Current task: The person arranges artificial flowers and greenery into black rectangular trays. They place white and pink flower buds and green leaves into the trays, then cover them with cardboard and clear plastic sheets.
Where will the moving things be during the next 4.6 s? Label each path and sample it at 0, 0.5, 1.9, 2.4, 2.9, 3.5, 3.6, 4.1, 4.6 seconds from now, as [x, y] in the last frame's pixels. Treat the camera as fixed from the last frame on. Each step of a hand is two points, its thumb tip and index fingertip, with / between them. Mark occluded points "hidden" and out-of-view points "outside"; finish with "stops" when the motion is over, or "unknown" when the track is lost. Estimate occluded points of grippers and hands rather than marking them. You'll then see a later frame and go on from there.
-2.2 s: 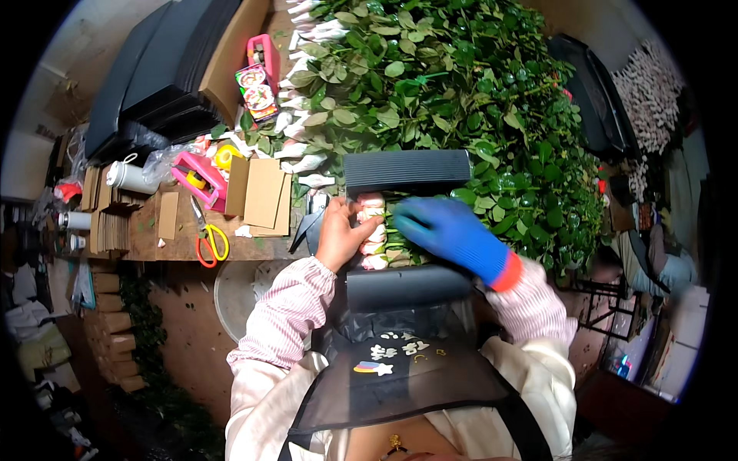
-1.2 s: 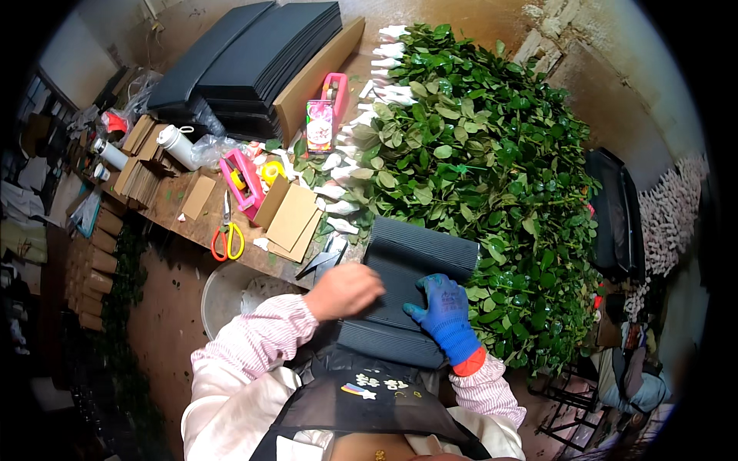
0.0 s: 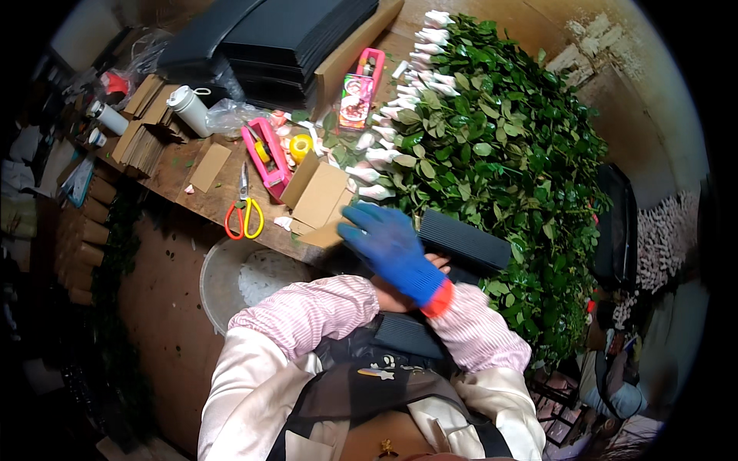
brown cardboard piece: [329, 232] [420, 283] [426, 269] stops
pink rose with leafy stem: hidden hidden hidden hidden [531, 234] [518, 214] [507, 210] [508, 237] [527, 227]
left hand: [431, 297]/[447, 267] [406, 286]/[421, 267] [395, 314]/[413, 264] [394, 312]/[406, 300] [390, 318]/[402, 302] [394, 312]/[405, 297] stops
right hand: [353, 242]/[348, 230] [434, 284]/[435, 289] [504, 344]/[507, 335] [497, 239]/[492, 229] [555, 244]/[560, 234] [529, 219]/[524, 210] [522, 219]/[522, 207] [544, 247]/[547, 239] [567, 269]/[572, 244]

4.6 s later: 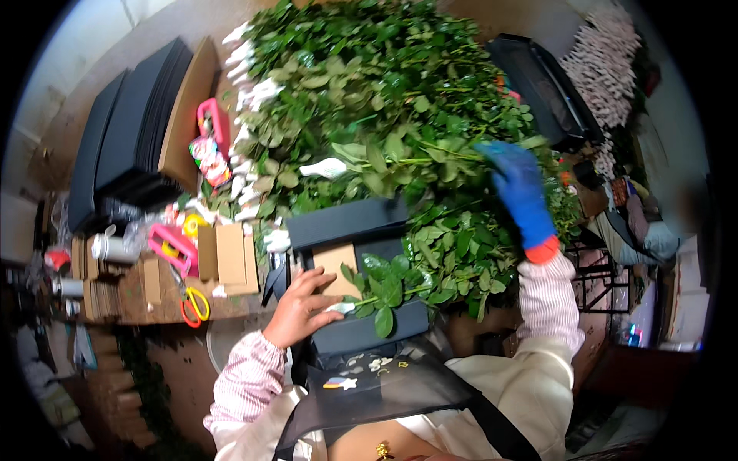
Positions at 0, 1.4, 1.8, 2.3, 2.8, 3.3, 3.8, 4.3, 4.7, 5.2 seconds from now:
pink rose with leafy stem: [415, 161] [410, 283] hidden hidden hidden hidden hidden hidden hidden hidden
pink rose with leafy stem: hidden hidden [400, 225] [422, 259] [416, 263] [410, 263] [412, 261] [406, 268] [400, 274] hidden
pink rose with leafy stem: hidden hidden hidden hidden hidden hidden [394, 163] [406, 236] [411, 248] [412, 255]
left hand: [339, 318]/[341, 295] [338, 317]/[342, 288] [338, 302]/[339, 286] [339, 299]/[313, 252] [340, 298]/[336, 267] [333, 283]/[334, 269] [329, 285]/[326, 277] [327, 281]/[317, 252] [335, 284]/[326, 253] [331, 284]/[329, 258]
right hand: [496, 171]/[481, 144] [433, 189]/[423, 170] [491, 193]/[473, 177] [502, 257]/[497, 246] [479, 257]/[479, 234] [411, 185]/[407, 178] [451, 159]/[433, 137] [481, 214]/[464, 197] [478, 241]/[469, 226] [431, 153]/[425, 130]

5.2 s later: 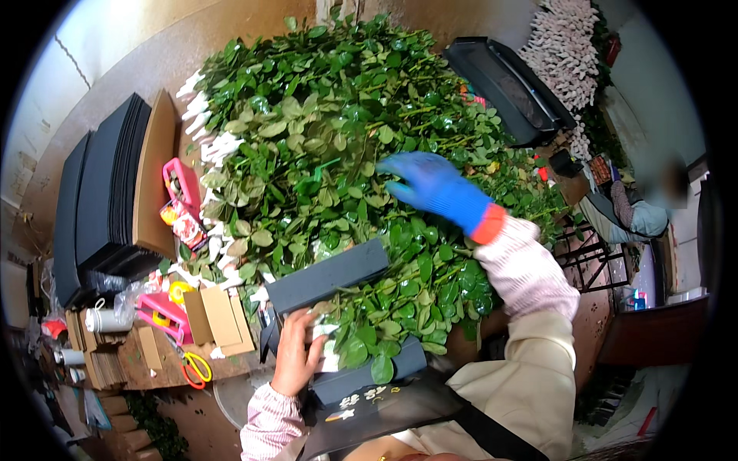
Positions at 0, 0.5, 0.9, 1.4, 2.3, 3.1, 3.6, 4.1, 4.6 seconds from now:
pink rose with leafy stem: [394, 293] [391, 300] [388, 296] [389, 295] hidden [365, 285] [366, 287] [366, 296] [366, 296]
pink rose with leafy stem: hidden [320, 123] [302, 163] [294, 144] [345, 313] [353, 290] [354, 298] stops
white mesh bud sleeves: hidden hidden hidden hidden [321, 307] [282, 355] [261, 345] [300, 357] [300, 372]
left hand: [321, 338]/[313, 314] [328, 341]/[314, 312] [327, 338]/[312, 310] [331, 333]/[315, 305] [333, 325]/[313, 300] [264, 334]/[264, 349] [270, 334]/[271, 340] [307, 337]/[308, 345] [311, 352]/[302, 355]
right hand: [394, 188]/[383, 165] [376, 106]/[368, 92] [382, 135]/[376, 111] [405, 122]/[386, 101] [361, 299]/[352, 278] [365, 302]/[358, 282] [363, 308]/[360, 285] [367, 307]/[371, 291] [358, 340]/[359, 324]

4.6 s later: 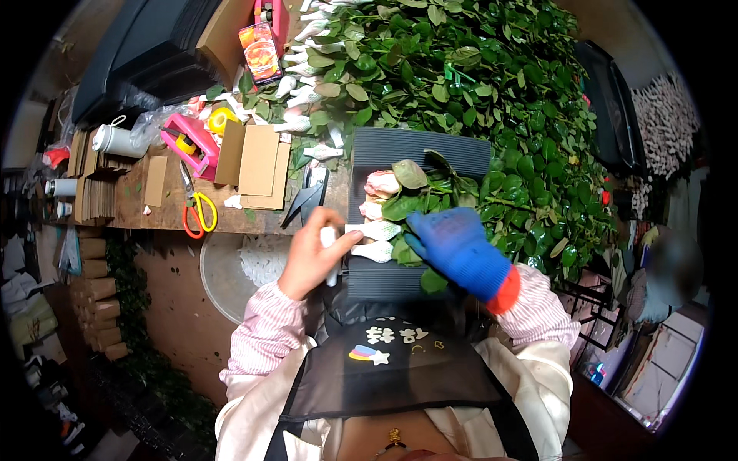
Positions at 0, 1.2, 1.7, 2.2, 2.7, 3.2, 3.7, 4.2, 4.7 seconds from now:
left hand: [353, 232]/[340, 231] [266, 293]/[253, 289] [388, 264]/[370, 195] [392, 241]/[380, 205] [388, 224]/[370, 195] [389, 206]/[377, 193] [397, 207]/[386, 191] [309, 195]/[280, 176] [265, 181]/[247, 172]
right hand: [409, 240]/[418, 224] [414, 248]/[418, 246] [406, 243]/[417, 232] [407, 226]/[409, 209] [402, 208]/[417, 209] [408, 213]/[410, 200] [419, 206]/[398, 174] [454, 223]/[450, 199] [451, 238]/[449, 213]

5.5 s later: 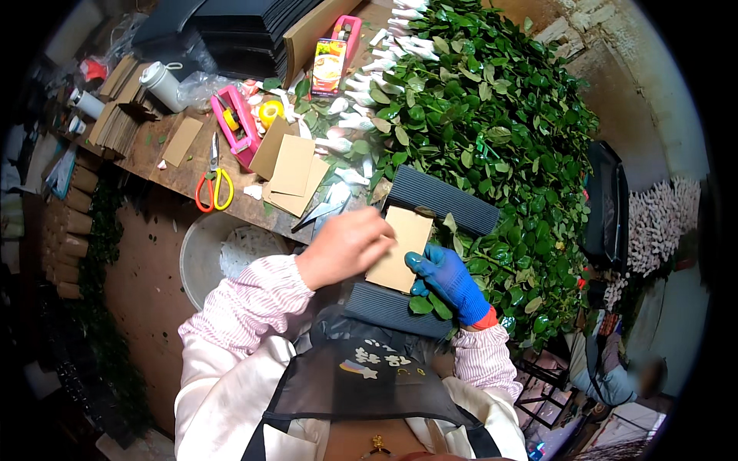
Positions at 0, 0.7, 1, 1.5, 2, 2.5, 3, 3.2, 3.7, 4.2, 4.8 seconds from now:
black corrugated wrapping sheet: [421, 251] [416, 263] [417, 246] [417, 250] [415, 250] [416, 251] [411, 250] [411, 249] [412, 247] [405, 245] [405, 244]
brown cardboard piece: [399, 249] [404, 254] [422, 231] [405, 223] hidden hidden hidden hidden hidden hidden hidden
black stapler: [327, 207] [327, 207] [327, 207] [327, 207] [327, 207] [327, 207] [334, 209] [349, 227] [354, 244] [328, 277] [321, 252]
left hand: [390, 245]/[390, 232] [383, 271]/[407, 221] [404, 234]/[403, 222] [389, 299]/[404, 263] [395, 272]/[399, 258] [374, 255]/[365, 264] [324, 241]/[318, 202] [335, 260]/[341, 227] [328, 263]/[331, 239] [321, 271]/[324, 257] [332, 269]/[336, 254]
right hand: [409, 257]/[407, 264] [408, 346]/[414, 318] [420, 252]/[427, 240] [438, 209]/[445, 189] [430, 265]/[418, 242] [428, 275]/[408, 250] [423, 282]/[406, 251] [421, 283]/[410, 253] [426, 282]/[412, 251] [434, 281]/[413, 249] [435, 282]/[417, 251]

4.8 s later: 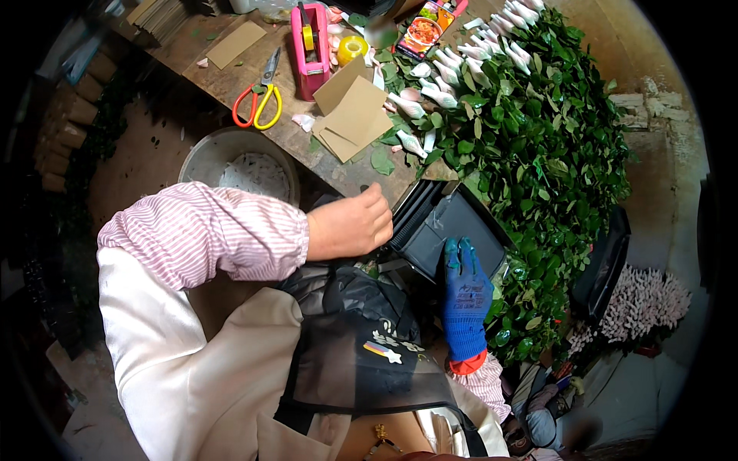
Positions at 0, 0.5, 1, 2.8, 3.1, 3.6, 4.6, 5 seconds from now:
black corrugated wrapping sheet: [446, 230] [447, 230] [446, 233] [456, 240] [486, 260] [467, 251] [474, 248] [477, 247]
black stapler: [375, 213] [384, 187] [392, 165] [363, 230] [431, 315] [488, 284] [462, 296] [493, 285]
left hand: [370, 231]/[379, 217] [371, 221]/[371, 213] [379, 148]/[387, 140] [349, 202]/[361, 199] [414, 348]/[460, 276] [437, 281]/[483, 242] unknown
right hand: [457, 275]/[453, 241] [456, 269]/[451, 236] [454, 271]/[450, 237] [450, 270]/[455, 241] [391, 316]/[455, 265] [466, 288]/[484, 279] [444, 310]/[462, 297] [471, 314]/[493, 283]

